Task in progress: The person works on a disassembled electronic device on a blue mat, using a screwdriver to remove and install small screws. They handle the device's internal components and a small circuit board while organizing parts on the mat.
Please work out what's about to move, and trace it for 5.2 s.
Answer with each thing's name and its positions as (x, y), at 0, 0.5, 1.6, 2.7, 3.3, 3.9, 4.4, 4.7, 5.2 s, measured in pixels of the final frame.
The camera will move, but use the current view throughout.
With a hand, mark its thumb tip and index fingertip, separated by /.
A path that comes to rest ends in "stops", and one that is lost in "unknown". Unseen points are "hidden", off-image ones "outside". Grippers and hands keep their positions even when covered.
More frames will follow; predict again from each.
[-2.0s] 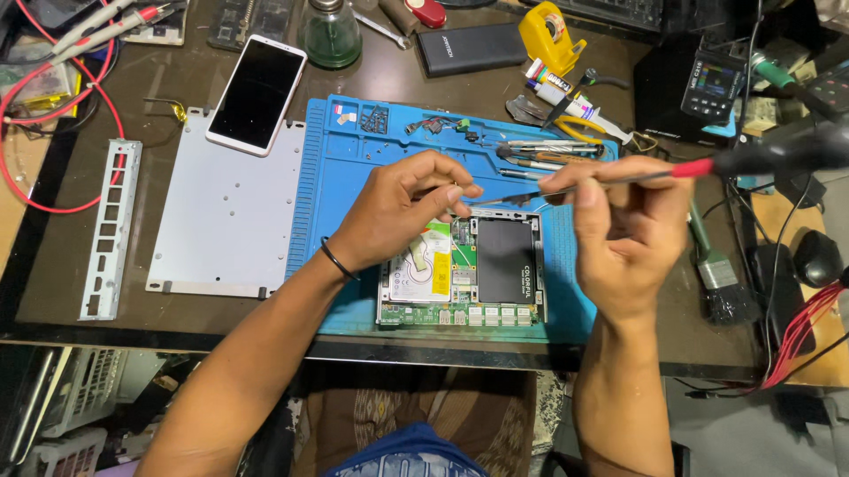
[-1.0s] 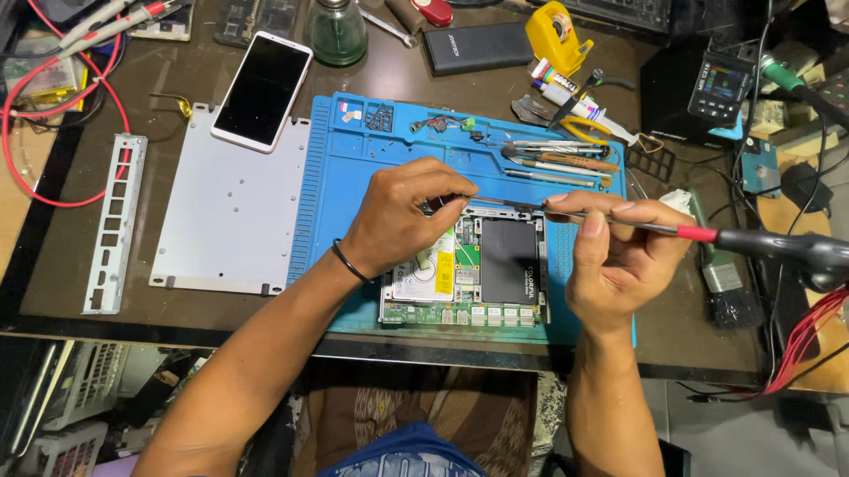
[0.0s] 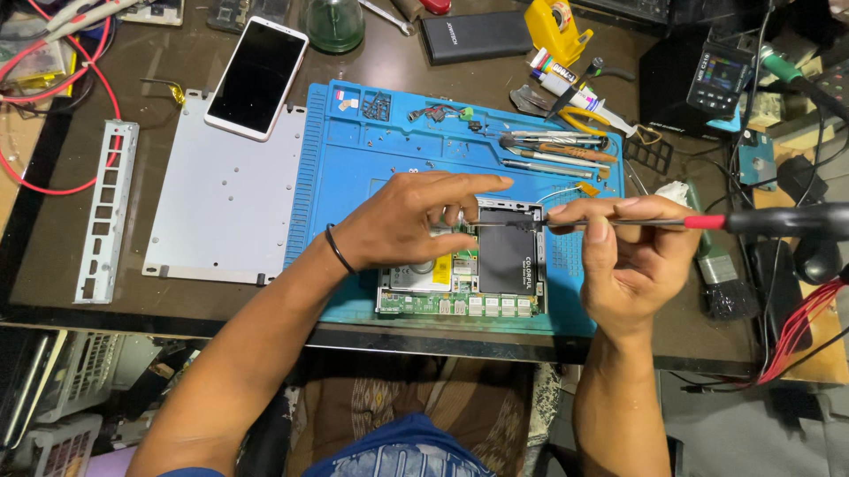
long screwdriver with red and black handle: (698, 223) (618, 254) (573, 226) (571, 253) (715, 217) (715, 214) (696, 217) (680, 212) (676, 224)
left hand: (478, 248)/(507, 187) (465, 191)/(492, 166) (396, 163)/(406, 160) (379, 139)/(378, 133) (382, 124)/(383, 132) (429, 149)/(422, 135) (442, 162)/(458, 161) (445, 163)/(463, 162) (448, 165)/(467, 167)
right hand: (601, 220)/(626, 218) (538, 272)/(553, 261) (511, 268)/(507, 244) (501, 278)/(508, 273) (606, 238)/(616, 231) (613, 212)/(627, 207) (599, 198)/(612, 195) (586, 193)/(598, 193) (579, 205)/(596, 203)

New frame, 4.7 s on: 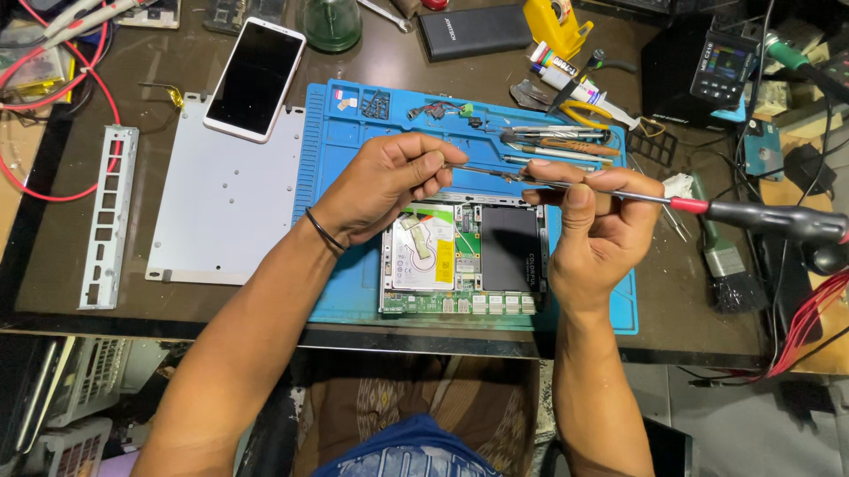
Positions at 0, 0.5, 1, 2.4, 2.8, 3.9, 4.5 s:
long screwdriver with red and black handle: (682, 204) (678, 216) (683, 256) (617, 279) (595, 243) (587, 253) (590, 270)
left hand: (443, 161)/(461, 159) (446, 162)/(465, 164) (364, 150)/(381, 88) (396, 135)/(405, 116) (426, 137)/(428, 142) (432, 151)/(448, 146) (388, 110)/(398, 90)
right hand: (586, 188)/(597, 187) (579, 199)/(595, 197) (583, 268)/(594, 256) (542, 293)/(533, 288) (515, 276)/(531, 266) (531, 281)/(514, 267) (515, 294)/(532, 289)

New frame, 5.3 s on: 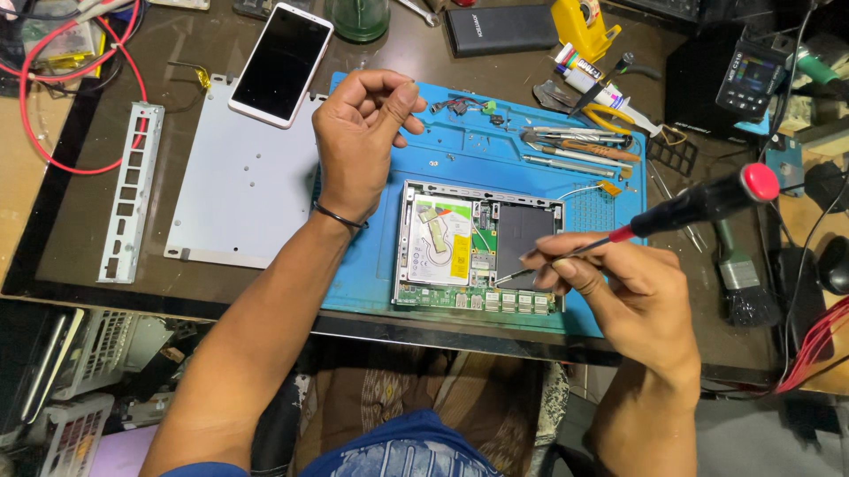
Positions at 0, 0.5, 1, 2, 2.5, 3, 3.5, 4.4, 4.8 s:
long screwdriver with red and black handle: (621, 235) (611, 244) (799, 100) (696, 155) (698, 165) (696, 165) (688, 174) (761, 152) (800, 246)
left hand: (413, 87)/(408, 87) (436, 108)/(434, 100) (438, 109)/(436, 96) (467, 137)/(466, 124) (466, 136)/(468, 123) (469, 138)/(467, 127) (460, 131)/(462, 121) (477, 144)/(482, 105) (463, 154)/(462, 165)
right hand: (561, 265)/(544, 250) (540, 266)/(547, 276) (719, 98)/(704, 103) (607, 147)/(626, 142) (609, 153)/(629, 149) (604, 153)/(625, 151) (596, 158)/(619, 156) (649, 149)/(672, 144) (670, 259)/(694, 246)

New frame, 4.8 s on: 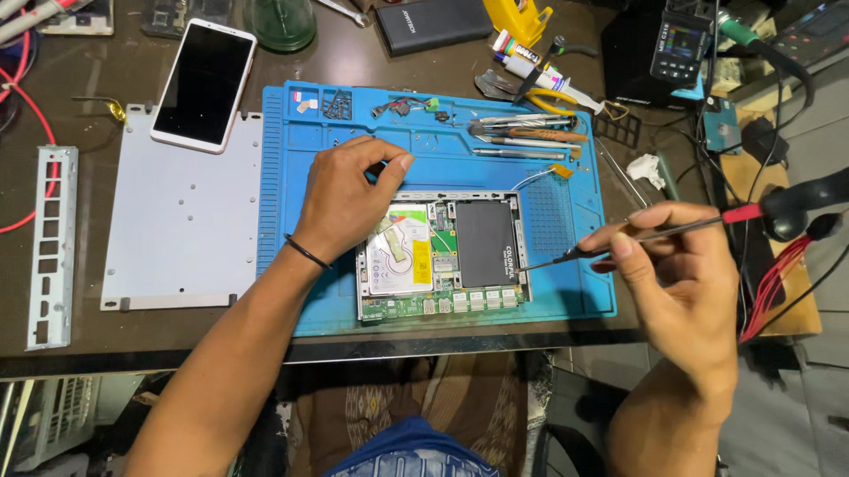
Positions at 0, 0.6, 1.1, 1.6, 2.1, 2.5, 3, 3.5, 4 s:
long screwdriver with red and black handle: (736, 215) (719, 246) (676, 233) (676, 263) (675, 257) (678, 252) (669, 248) (662, 247) (656, 239)
right hand: (620, 242)/(640, 226) (613, 262)/(631, 253) (577, 258)/(592, 249) (574, 271)/(615, 249) (576, 262)/(613, 267) (598, 259)/(621, 294) (599, 259)/(608, 273) (596, 262)/(601, 277) (590, 252)/(591, 255)

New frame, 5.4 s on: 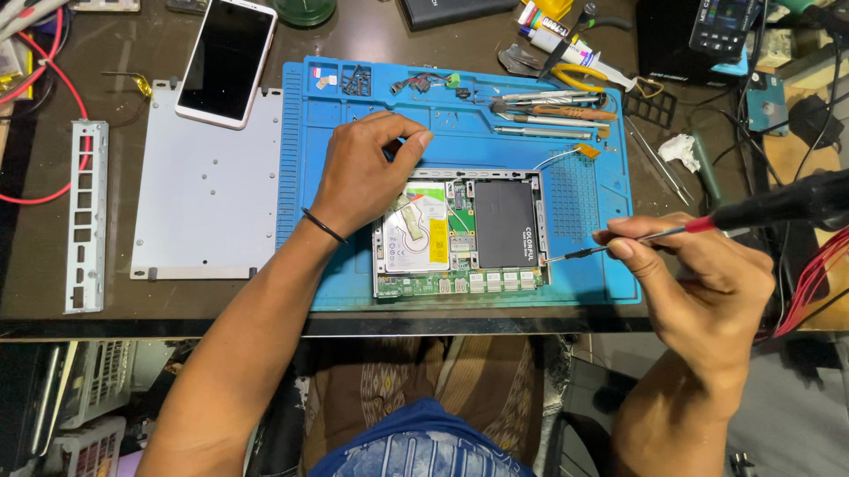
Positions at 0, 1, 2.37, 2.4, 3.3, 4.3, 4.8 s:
long screwdriver with red and black handle: (698, 225) (811, 195) (689, 81) (688, 81) (690, 83) (682, 86) (684, 86)
left hand: (424, 136)/(421, 153) (417, 127)/(419, 142) (403, 149)/(405, 140) (404, 149)/(405, 141) (400, 122)/(401, 113) (403, 144)/(424, 103) (346, 106)/(352, 98)
right hand: (615, 237)/(622, 242) (695, 205)/(698, 202) (631, 87)/(623, 85) (631, 87)/(623, 85) (632, 88)/(625, 87) (623, 95)/(616, 90) (624, 93)/(616, 92)

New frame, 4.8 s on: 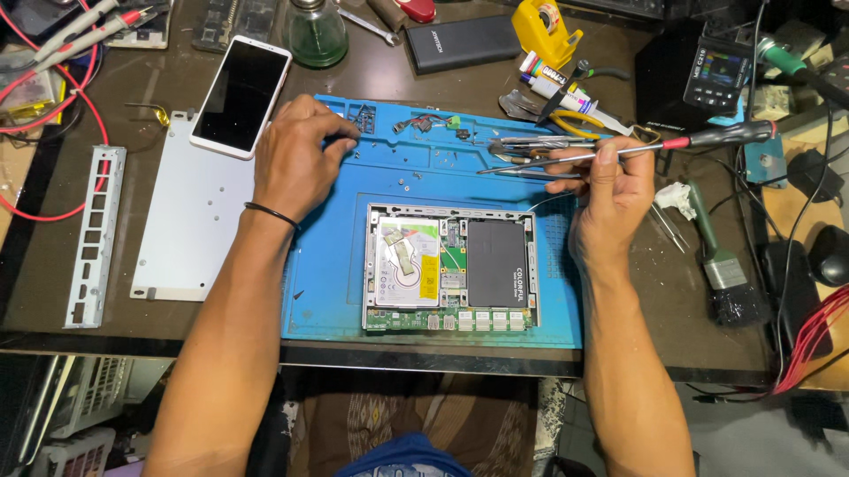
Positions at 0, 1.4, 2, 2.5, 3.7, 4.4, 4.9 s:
long screwdriver with red and black handle: (670, 144) (684, 147) (688, 147) (685, 147) (640, 204) (649, 209) (648, 207)
left hand: (349, 144)/(355, 138) (357, 151)/(359, 142) (369, 148)/(370, 149) (354, 140)/(355, 142) (417, 159)/(421, 161) (415, 158)/(426, 156) (415, 158)/(430, 147)
right hand: (612, 148)/(606, 145) (625, 149)/(619, 144) (630, 149)/(624, 144) (627, 149)/(621, 144) (570, 189)/(571, 181) (578, 192)/(580, 183) (577, 192)/(578, 182)

